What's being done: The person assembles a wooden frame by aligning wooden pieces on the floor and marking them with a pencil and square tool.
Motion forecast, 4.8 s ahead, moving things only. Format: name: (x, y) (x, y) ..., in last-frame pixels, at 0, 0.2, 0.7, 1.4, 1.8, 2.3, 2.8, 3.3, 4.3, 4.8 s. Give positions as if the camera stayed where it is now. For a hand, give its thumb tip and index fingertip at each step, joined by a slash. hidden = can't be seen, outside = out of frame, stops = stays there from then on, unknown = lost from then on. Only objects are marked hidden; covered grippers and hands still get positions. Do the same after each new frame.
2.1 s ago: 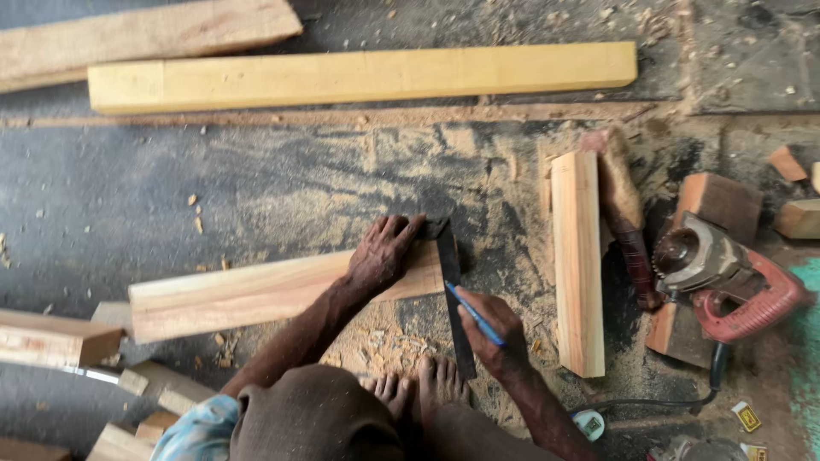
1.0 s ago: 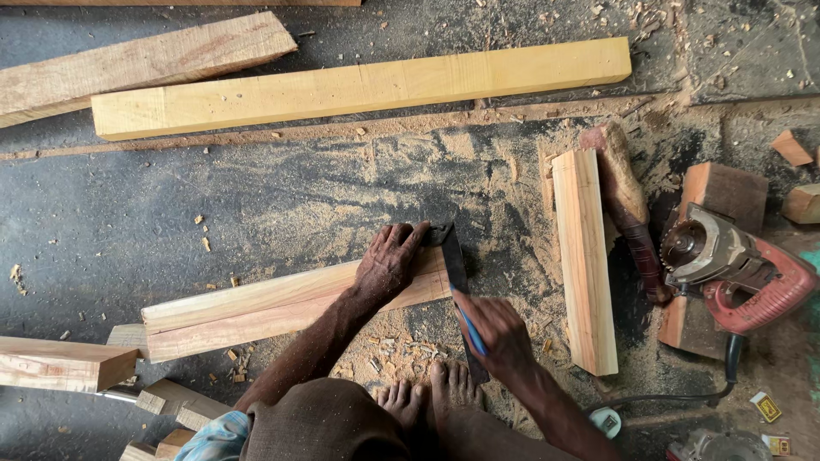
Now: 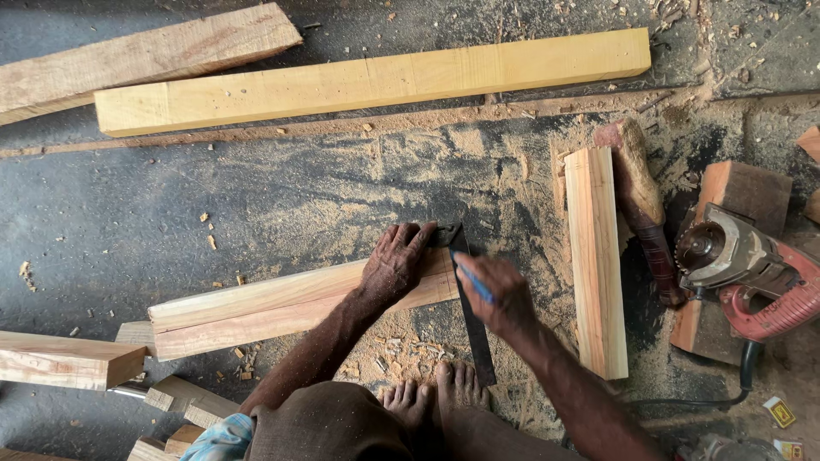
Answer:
black metal try square: (466, 292) (468, 287) (464, 289) (313, 297) outside (196, 288) (268, 276) (251, 272) (226, 265) (222, 269)
blue pen: (473, 279) (487, 325) (471, 270) (587, 315) (605, 360) (582, 391) (375, 245) (370, 245) (270, 231) (258, 271)
wooden batten with wavy pink and yellow grain: (305, 316) (307, 320) (302, 318) (347, 292) stops
wooden batten with straight orange grain: (300, 288) (302, 291) (297, 289) (340, 263) stops
left hand: (411, 252)/(431, 222) (409, 253)/(433, 222) (408, 253)/(429, 221) (224, 292)/(241, 276) outside (236, 336)/(237, 325) (300, 323)/(302, 320) (287, 325)/(292, 316) (262, 321)/(267, 313) (258, 324)/(261, 314)
right hand: (465, 270)/(461, 257) (476, 316)/(472, 300) (461, 264)/(457, 251) (568, 312)/(556, 293) (571, 348)/(559, 316) (543, 375)/(526, 343) (369, 265)/(357, 231) (358, 266)/(355, 233) (263, 246)/(265, 243) (248, 288)/(248, 286)

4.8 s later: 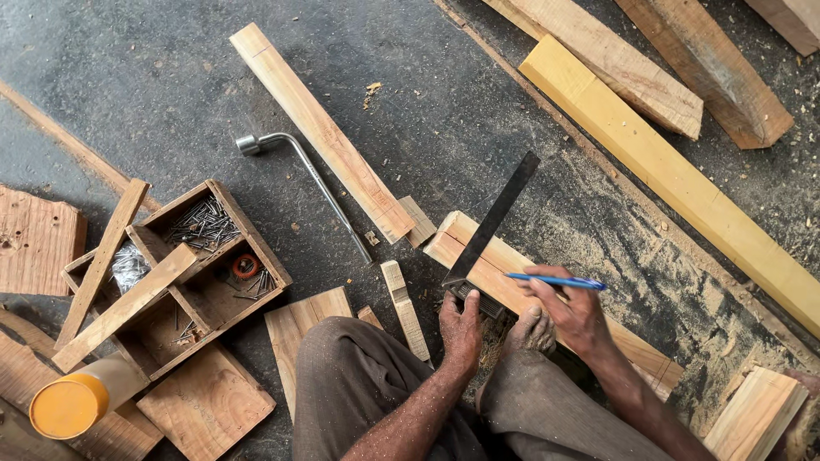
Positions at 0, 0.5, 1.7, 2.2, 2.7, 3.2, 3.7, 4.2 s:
black metal try square: (486, 230) (484, 230) (490, 221) (493, 220) (466, 216) stops
blue pen: (557, 280) (525, 261) (451, 290) (450, 295) (562, 233) (533, 241) (490, 248) (471, 281)
left hand: (474, 293)/(471, 284) (473, 292)/(472, 286) (473, 293)/(469, 285) (473, 293)/(469, 286) (454, 283)/(452, 277) stops
right hand: (536, 282)/(525, 276) (506, 268)/(500, 262) (456, 276)/(461, 278) (461, 272)/(463, 268) (543, 239)/(536, 232) (517, 242)/(511, 232) (485, 248)/(483, 236) (462, 284)/(460, 266)

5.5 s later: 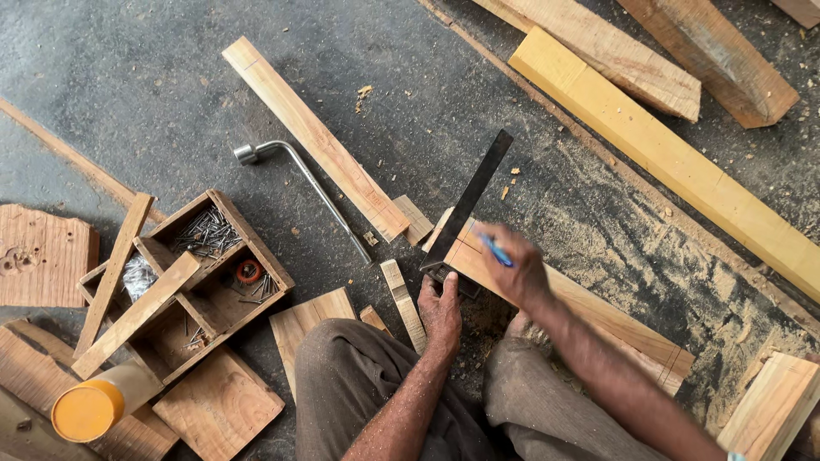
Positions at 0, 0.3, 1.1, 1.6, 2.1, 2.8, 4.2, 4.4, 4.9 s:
black metal try square: (464, 207) (462, 207) (659, 347) outside outside outside (664, 389) (634, 395) (608, 408)
blue pen: (495, 248) (487, 241) (682, 355) outside outside outside (678, 438) (657, 439) outside
wooden batten with wavy pink and yellow grain: (551, 312) (551, 312) (551, 312) (551, 312) (558, 335) (570, 286) (587, 336) stops
wooden batten with straight orange grain: (565, 291) (565, 291) (565, 291) (565, 291) (565, 304) (575, 259) (649, 280) stops
left hand: (452, 276)/(450, 269) (451, 274)/(450, 267) (602, 354)/(596, 332) (525, 339)/(526, 328) (637, 394)/(630, 358) (592, 324)/(651, 279) (668, 343)/(665, 325) (650, 356)/(655, 348) (644, 376)/(644, 352)
right hand: (480, 240)/(478, 233) (478, 242)/(473, 241) (654, 345)/(658, 333) outside outside outside (658, 436)/(703, 424) (641, 434)/(676, 420) outside/(710, 444)

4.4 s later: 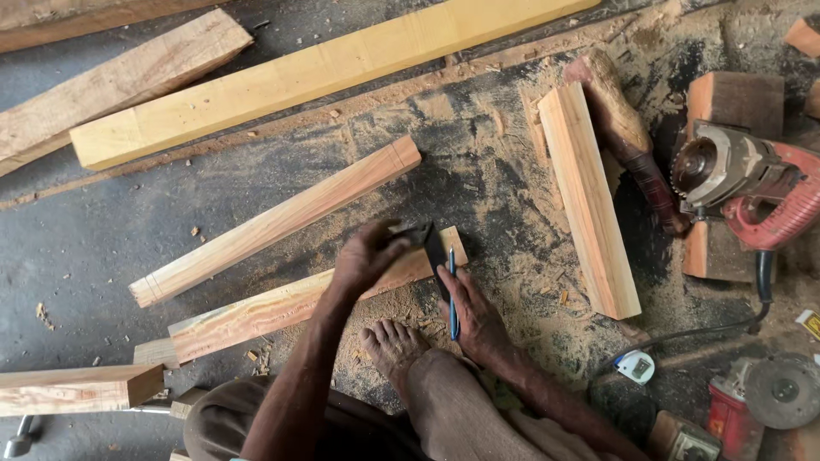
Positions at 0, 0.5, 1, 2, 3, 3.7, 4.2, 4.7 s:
black metal try square: (438, 264) (436, 291) (436, 288) (434, 287) (420, 285) (443, 299) stops
blue pen: (452, 295) (507, 273) (493, 269) (464, 250) (450, 236) (495, 271) (466, 257) (484, 266)
wooden batten with wavy pink and yellow grain: (314, 298) (312, 303) (303, 300) (304, 295) (305, 310) (311, 316) (308, 312) (313, 310)
left hand: (394, 239)/(398, 224) (409, 256)/(398, 234) (403, 248)/(398, 227) (398, 246)/(393, 226) (374, 247)/(368, 237) (405, 257)/(398, 238) stops
right hand: (444, 301)/(447, 267) (494, 269)/(488, 253) (473, 269)/(470, 256) (449, 250)/(441, 243) (461, 258)/(439, 229) (478, 266)/(473, 246) (455, 256)/(446, 243) (466, 264)/(458, 252)

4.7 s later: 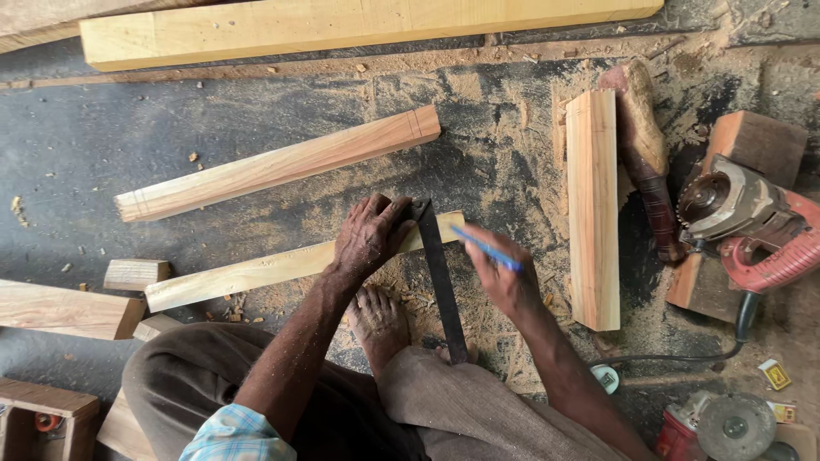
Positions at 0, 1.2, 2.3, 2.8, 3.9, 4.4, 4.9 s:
black metal try square: (438, 271) (660, 241) (432, 263) stops
blue pen: (487, 250) (674, 328) (487, 300) (483, 271) (474, 262) (474, 290) (489, 249)
wooden batten with wavy pink and yellow grain: (305, 262) (328, 194) (315, 238) (312, 242) (316, 233) (310, 240) (309, 237)
left hand: (409, 223)/(406, 200) (346, 217)/(314, 191) (418, 209)/(413, 197) (411, 236)/(408, 214) (407, 230)/(414, 199) (406, 223)/(413, 195) (408, 219)/(412, 195)
right hand: (468, 245)/(463, 231) (644, 311)/(639, 297) (472, 297)/(475, 279) (471, 263)/(470, 246) (459, 257)/(458, 237) (456, 274)/(455, 274) (468, 248)/(467, 227)

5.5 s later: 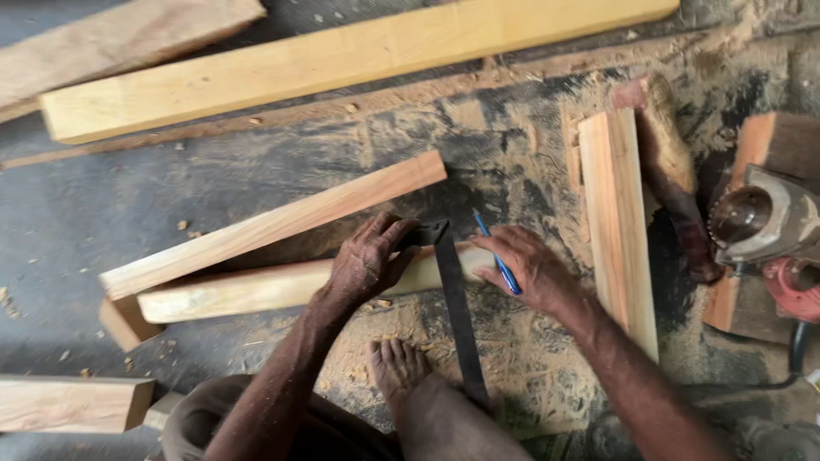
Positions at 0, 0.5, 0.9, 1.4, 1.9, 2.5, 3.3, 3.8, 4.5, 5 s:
black metal try square: (456, 301) (450, 267) (450, 260) (456, 270) (462, 307) (456, 312) (581, 290) stops
blue pen: (496, 254) (504, 293) (498, 289) (503, 298) (512, 278) (515, 331) (553, 314) (574, 305) (550, 316) (561, 293)
wooden batten with wavy pink and yellow grain: (316, 283) (316, 260) (316, 255) (320, 263) (313, 281) (331, 277) (344, 302) (290, 295) (115, 177) (115, 177)
wooden batten with straight orange grain: (274, 225) (274, 225) (274, 225) (274, 225) (274, 225) (274, 225) (274, 225) (274, 225) (295, 268) (304, 288)
left hand: (415, 249)/(414, 222) (424, 253)/(426, 221) (423, 252)/(428, 218) (426, 255)/(430, 222) (423, 255)/(427, 227) (426, 251)/(430, 222) (432, 307)/(434, 270) (390, 302)/(377, 225) (364, 252)/(345, 226) (505, 279)/(511, 238)
right hand: (479, 277)/(475, 236) (492, 283)/(486, 263) (485, 280)/(479, 258) (486, 282)/(480, 263) (497, 274)/(488, 256) (490, 327)/(499, 293) (493, 291)/(519, 253) (553, 304)/(582, 268) (562, 317)/(582, 288) (574, 322)/(579, 314)

